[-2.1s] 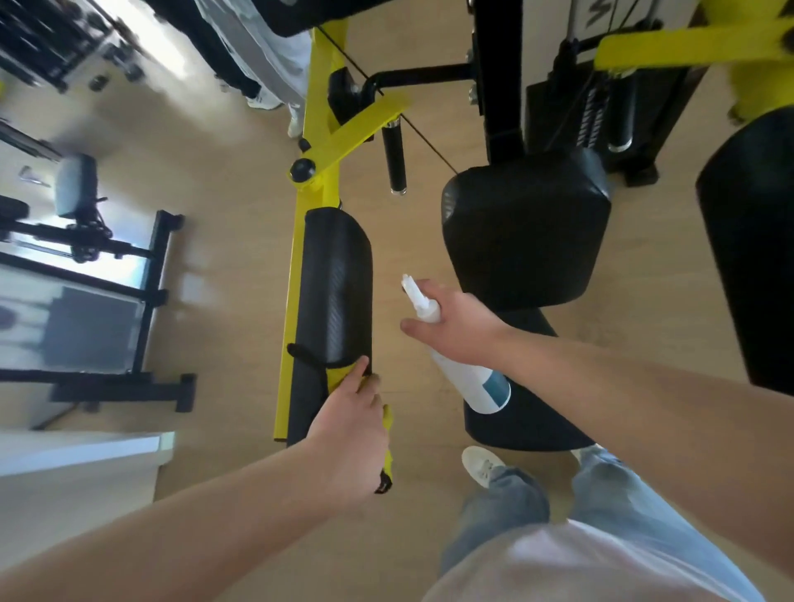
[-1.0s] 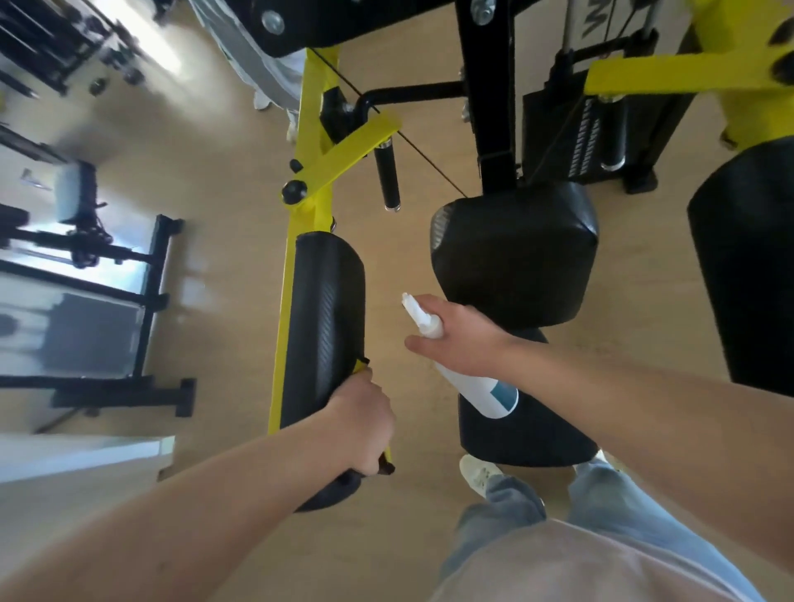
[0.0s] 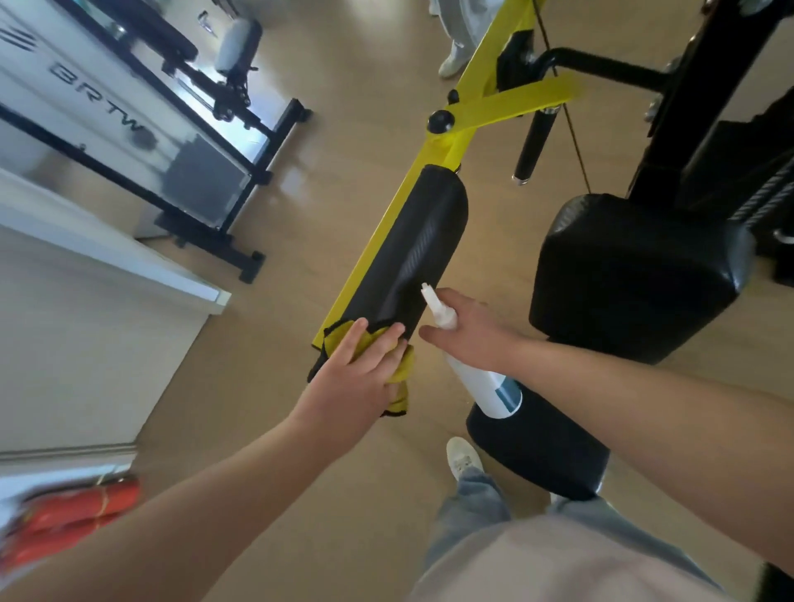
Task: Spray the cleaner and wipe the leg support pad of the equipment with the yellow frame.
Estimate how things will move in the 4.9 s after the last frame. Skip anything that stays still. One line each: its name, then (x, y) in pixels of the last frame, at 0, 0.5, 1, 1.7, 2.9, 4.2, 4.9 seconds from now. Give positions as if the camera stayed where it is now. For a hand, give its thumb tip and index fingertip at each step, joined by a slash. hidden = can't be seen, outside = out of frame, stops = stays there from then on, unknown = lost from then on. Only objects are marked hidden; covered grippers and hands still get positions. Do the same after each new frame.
white spray bottle with teal label: (480, 374) (515, 404) (558, 398) (665, 560) (685, 488) outside (649, 562)
yellow cleaning cloth with dark trim: (375, 360) (397, 291) (514, 215) (724, 381) (762, 357) (773, 473) (784, 410)
left hand: (371, 396)/(386, 371) (408, 328)/(424, 278) (523, 251)/(530, 190) (676, 409)/(763, 379) (767, 349)/(780, 337) (778, 508)/outside (786, 430)/outside
right hand: (424, 324)/(425, 295) (453, 353)/(453, 319) (517, 325)/(533, 295) (695, 452)/(725, 454) (769, 393)/(769, 408) (688, 583)/(713, 595) (751, 478)/(774, 506)

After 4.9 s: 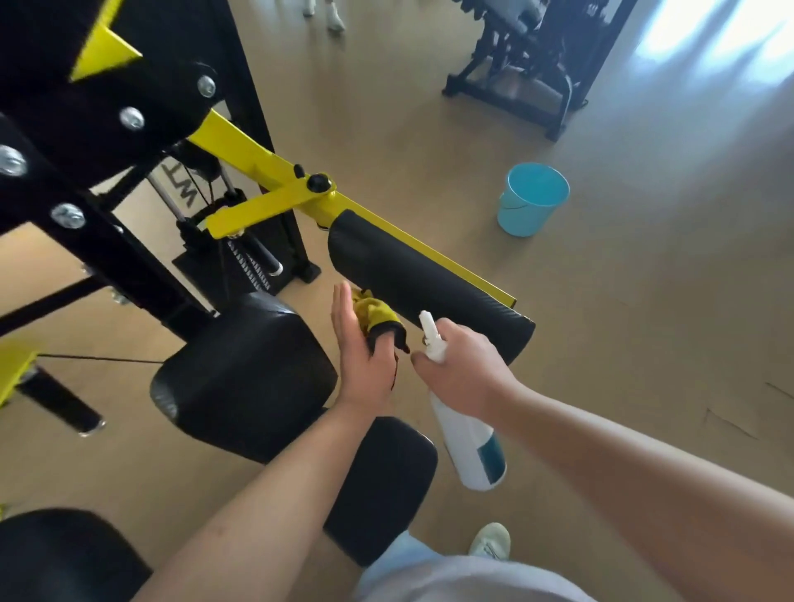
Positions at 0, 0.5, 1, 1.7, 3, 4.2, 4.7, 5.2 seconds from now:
white spray bottle with teal label: (464, 426) (470, 382) (467, 372) (462, 364) (596, 450) (525, 436) (594, 465) (586, 462)
yellow cleaning cloth with dark trim: (376, 319) (370, 244) (394, 262) (346, 240) (463, 321) (366, 273) (485, 348) (464, 339)
left hand: (387, 323)/(343, 283) (425, 275)/(417, 249) (356, 227)/(318, 249) (365, 208)/(314, 209) (525, 316)/(480, 282) (369, 247)/(340, 272) (495, 330)/(455, 346) (531, 316)/(440, 316)
right hand: (412, 350)/(428, 345) (415, 310)/(430, 302) (420, 307)/(433, 295) (413, 304)/(423, 290) (541, 383)/(550, 377) (474, 375)/(474, 356) (539, 397)/(540, 384) (540, 392)/(546, 384)

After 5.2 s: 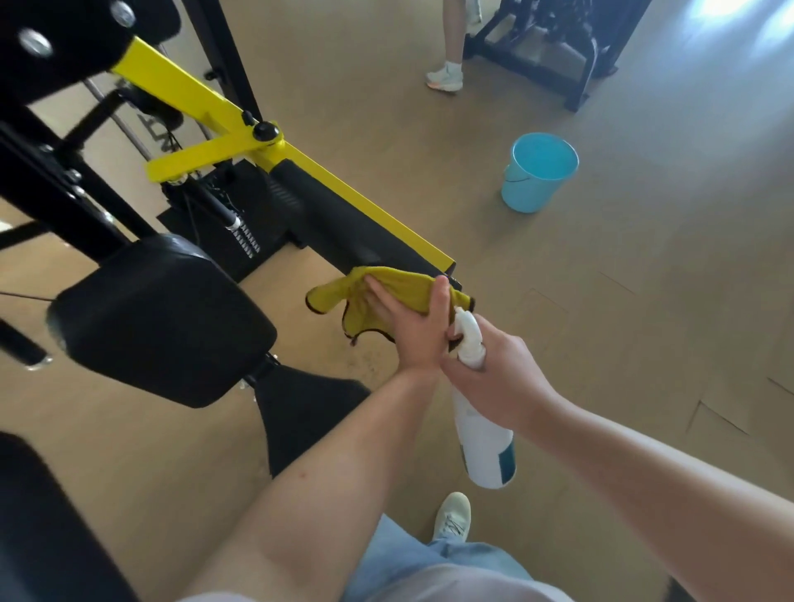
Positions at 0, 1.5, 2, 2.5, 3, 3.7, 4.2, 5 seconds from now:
white spray bottle with teal label: (481, 426) (420, 378) (474, 406) (347, 295) (229, 171) (280, 158) (298, 144) (315, 154)
yellow cleaning cloth with dark trim: (387, 298) (326, 245) (376, 305) (191, 158) (37, 142) (130, 185) (175, 179) (242, 220)
left hand: (453, 276)/(370, 274) (319, 203)/(301, 231) (357, 264)/(355, 268) (224, 187)/(151, 89) (18, 109)/outside (105, 143)/(69, 139) (132, 159)/(82, 153) (214, 206)/(186, 200)
right hand: (447, 353)/(454, 346) (378, 309)/(383, 286) (414, 342)/(416, 315) (265, 232)/(277, 211) (125, 125)/(117, 99) (237, 166)/(234, 162) (237, 151)/(209, 146) (260, 160)/(218, 152)

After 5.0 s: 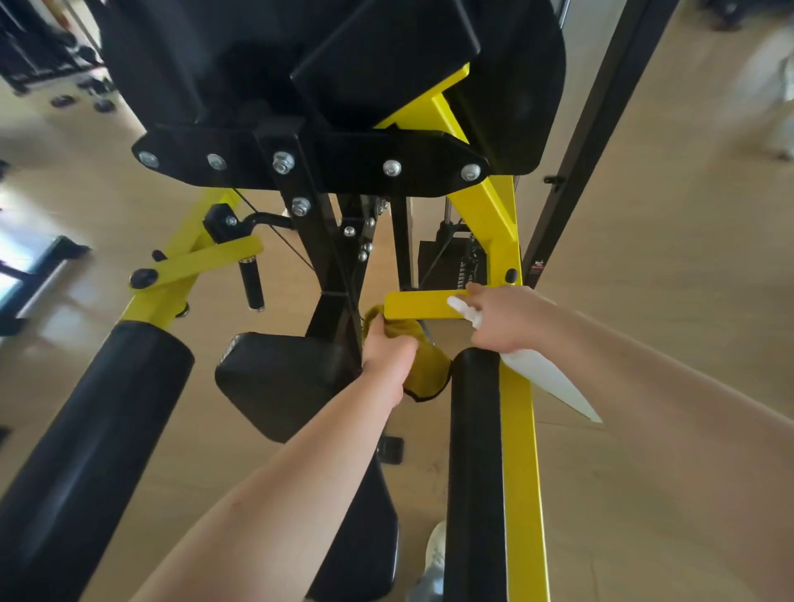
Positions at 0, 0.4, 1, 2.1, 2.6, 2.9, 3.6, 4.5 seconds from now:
white spray bottle with teal label: (531, 365) (533, 369) (531, 368) (520, 369) (519, 368) (511, 362) (375, 321) (287, 325)
yellow cleaning cloth with dark trim: (417, 357) (435, 338) (453, 342) (430, 345) (433, 380) (430, 341) (244, 282) (232, 344)
left hand: (407, 333)/(396, 308) (436, 316)/(410, 308) (443, 322)/(429, 328) (429, 343)/(409, 311) (432, 354)/(427, 362) (422, 306)/(423, 314) (239, 241)/(233, 240) (217, 327)/(205, 320)
right hand: (474, 332)/(454, 292) (472, 331)/(453, 294) (476, 328)/(444, 288) (476, 328)/(446, 283) (481, 329)/(450, 284) (481, 326)/(467, 309) (312, 288)/(305, 271) (234, 311)/(242, 303)

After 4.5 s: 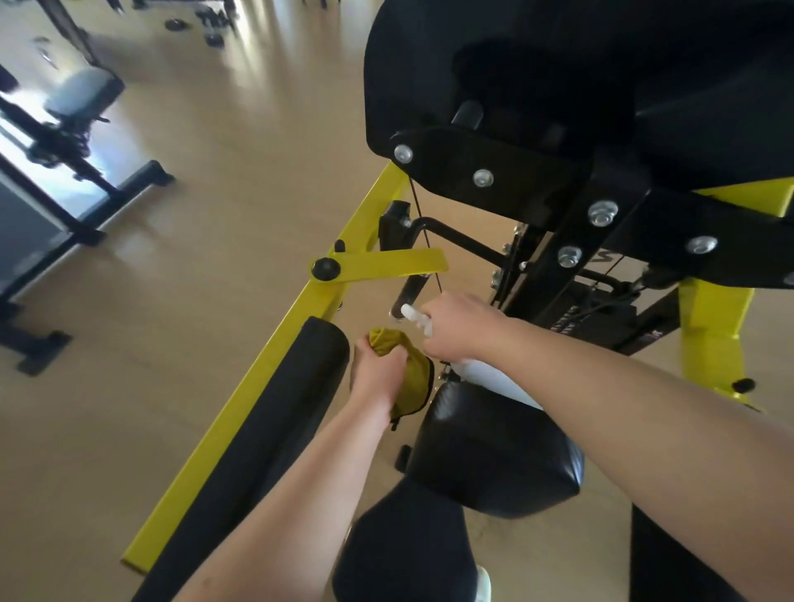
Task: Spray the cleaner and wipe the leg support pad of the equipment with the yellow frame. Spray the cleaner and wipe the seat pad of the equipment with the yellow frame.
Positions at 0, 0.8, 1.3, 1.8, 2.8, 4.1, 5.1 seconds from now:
white spray bottle with teal label: (484, 372) (490, 345) (496, 349) (498, 349) (491, 343) (591, 498) outside
yellow cleaning cloth with dark trim: (406, 370) (415, 309) (416, 301) (417, 297) (415, 341) (393, 415) outside
left hand: (400, 349)/(376, 331) (417, 297)/(398, 277) (428, 297)/(416, 295) (430, 293)/(423, 301) (419, 309)/(412, 312) (395, 369)/(397, 380) outside
right hand: (428, 339)/(431, 330) (438, 300)/(427, 252) (441, 299)/(428, 254) (443, 306)/(427, 258) (443, 298)/(426, 250) (557, 415)/(548, 389) outside

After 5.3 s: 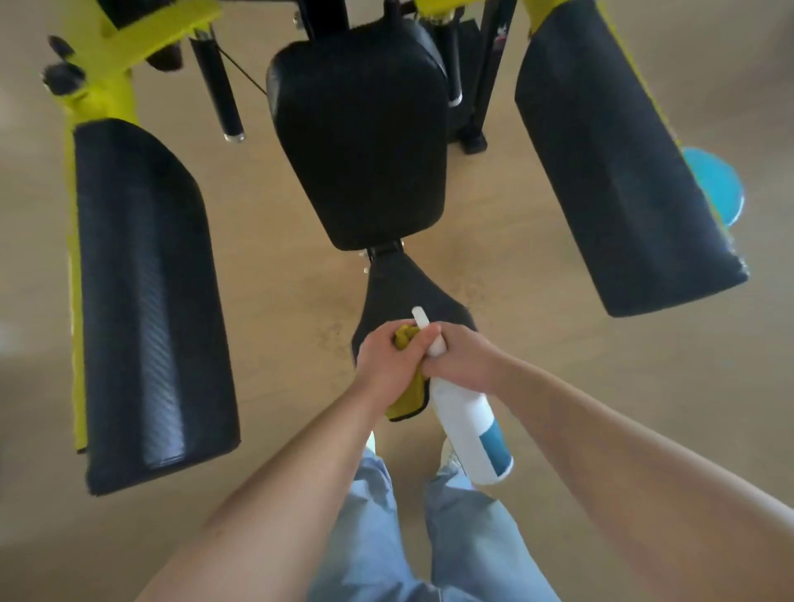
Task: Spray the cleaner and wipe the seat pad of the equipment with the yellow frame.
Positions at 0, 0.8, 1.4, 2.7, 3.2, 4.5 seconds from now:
white spray bottle with teal label: (464, 413) (450, 422) (457, 457) (431, 345) (433, 360) (508, 411)
yellow cleaning cloth with dark trim: (408, 382) (383, 380) (375, 386) (361, 355) (387, 342) (443, 347)
left hand: (437, 319)/(432, 331) (387, 363)/(378, 357) (350, 359)/(364, 366) (352, 330)/(369, 331) (375, 323)/(383, 306) (479, 383)/(477, 353)
right hand: (421, 367)/(417, 349) (420, 371)/(428, 369) (431, 400)/(440, 404) (401, 299)/(408, 302) (399, 318)/(404, 316) (486, 366)/(489, 345)

